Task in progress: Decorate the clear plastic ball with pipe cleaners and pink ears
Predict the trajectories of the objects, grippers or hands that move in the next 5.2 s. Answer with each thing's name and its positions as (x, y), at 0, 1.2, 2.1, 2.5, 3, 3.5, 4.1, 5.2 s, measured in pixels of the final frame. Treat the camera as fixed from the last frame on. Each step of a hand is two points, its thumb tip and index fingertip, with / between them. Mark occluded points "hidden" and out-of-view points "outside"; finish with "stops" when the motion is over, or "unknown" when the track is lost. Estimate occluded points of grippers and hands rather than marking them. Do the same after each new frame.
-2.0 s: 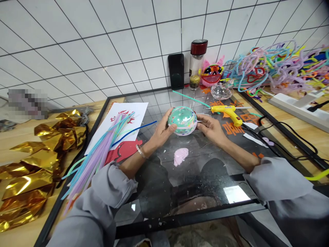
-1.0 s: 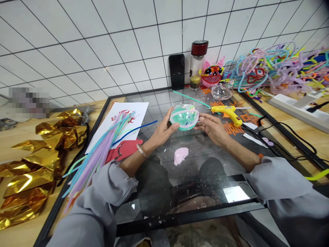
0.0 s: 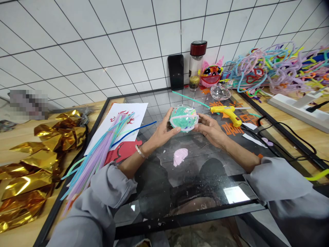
clear plastic ball with green pipe cleaners: (184, 119) (183, 120) (179, 118) (178, 117) (178, 116) (182, 115) (185, 120) (184, 125)
left hand: (181, 129)/(172, 107) (185, 133)/(175, 108) (179, 127)/(171, 107) (180, 127)/(168, 108) (182, 129)/(167, 109) (183, 132)/(168, 112) (185, 139)/(171, 106) (186, 138)/(180, 114)
right hand: (193, 126)/(190, 114) (191, 128)/(189, 117) (189, 124)/(187, 118) (189, 123)/(190, 121) (182, 129)/(188, 135) (193, 127)/(195, 130) (201, 126)/(201, 131) (196, 131)/(191, 129)

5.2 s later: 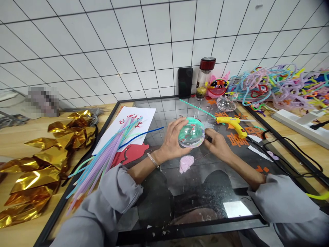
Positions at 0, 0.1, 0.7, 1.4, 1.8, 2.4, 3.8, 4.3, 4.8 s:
clear plastic ball with green pipe cleaners: (191, 133) (191, 132) (186, 130) (180, 123) (185, 126) (190, 132) (191, 132) (189, 133) (190, 137)
left hand: (192, 146)/(189, 122) (192, 146)/(190, 123) (190, 144)/(182, 119) (186, 134)/(170, 112) (191, 140)/(177, 115) (196, 151)/(186, 119) (194, 148)/(183, 119) (193, 148)/(181, 118) (195, 155)/(184, 121)
right hand: (202, 140)/(197, 137) (202, 139)/(196, 132) (203, 138)/(198, 128) (197, 137)/(189, 137) (200, 142)/(190, 142) (203, 134)/(198, 128) (202, 135)/(197, 124) (199, 137)/(196, 123) (201, 140)/(196, 126)

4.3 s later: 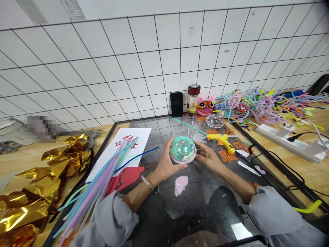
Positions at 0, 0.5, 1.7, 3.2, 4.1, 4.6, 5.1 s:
left hand: (187, 167)/(174, 138) (189, 175)/(177, 141) (182, 167)/(174, 140) (165, 147)/(169, 143) (130, 141)/(131, 138) (129, 145)/(131, 144) (144, 142)/(147, 141)
right hand: (192, 155)/(188, 142) (194, 158)/(188, 144) (198, 150)/(203, 155) (199, 148)/(199, 149) stops

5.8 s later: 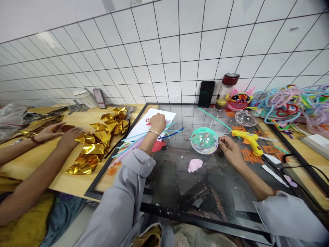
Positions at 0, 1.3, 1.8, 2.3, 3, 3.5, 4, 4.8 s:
bunch of pastel pipe cleaners: (138, 141) (160, 140) (169, 129) (155, 126) (135, 138) stops
pale pink pipe cleaner: hidden (179, 121) (187, 122) (197, 108) (208, 121) (211, 121) (208, 131) (208, 133)
left hand: (163, 120)/(163, 120) (183, 137)/(179, 118) (170, 133)/(169, 119) (153, 132)/(150, 121) (181, 129)/(181, 114) (191, 132)/(193, 131) (189, 139)/(191, 139) (190, 139)/(193, 137)
right hand: (217, 142)/(217, 144) (187, 115)/(185, 117) (206, 113)/(206, 115) (234, 92)/(236, 97) (247, 114)/(247, 121) (228, 140)/(232, 138) (226, 143)/(219, 142) (222, 146)/(217, 141)

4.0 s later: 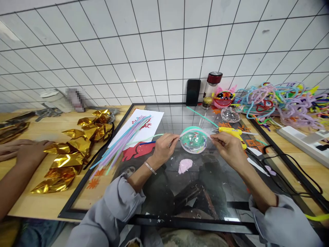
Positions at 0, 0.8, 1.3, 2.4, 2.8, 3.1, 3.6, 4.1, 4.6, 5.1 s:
pale pink pipe cleaner: (195, 130) (195, 132) (195, 132) (195, 134) (195, 131) (189, 130) (145, 140) (140, 132) stops
pink pipe cleaner ear: (185, 165) (185, 165) (185, 165) (185, 165) (185, 165) (185, 165) (183, 165) (188, 170) (196, 141) (189, 126)
left hand: (178, 139)/(180, 139) (179, 139)/(182, 136) (179, 138)/(182, 138) (180, 140)/(181, 140) (179, 138)/(181, 139) (170, 134)/(172, 134) (132, 130)/(135, 132) (181, 155)/(183, 155) (194, 143)/(191, 144) (193, 130)/(186, 131)
right hand: (213, 140)/(208, 139) (211, 143)/(206, 139) (209, 144)/(204, 139) (210, 145)/(204, 142) (210, 143)/(205, 137) (209, 146)/(203, 144) (187, 166)/(183, 161) (189, 169)/(190, 171) (198, 147)/(197, 142) (203, 132)/(200, 129)

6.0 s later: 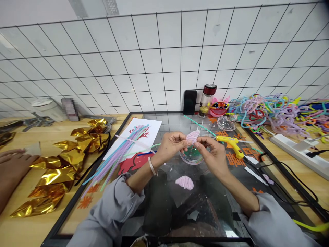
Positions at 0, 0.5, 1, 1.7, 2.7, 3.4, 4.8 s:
pink pipe cleaner ear: (193, 137) (196, 136) (198, 138) (199, 138) (215, 140) (209, 143) (209, 145)
left hand: (196, 141)/(188, 145) (198, 144)/(192, 140) (198, 140)/(192, 145) (198, 142)/(192, 147) (199, 156)/(197, 135) (197, 155)/(198, 142) (197, 155)/(199, 145)
right hand: (196, 143)/(194, 145) (197, 143)/(198, 142) (198, 145)/(198, 148) (198, 146)/(199, 148) (209, 141)/(213, 143) (207, 144)/(207, 145) (203, 146)/(203, 146)

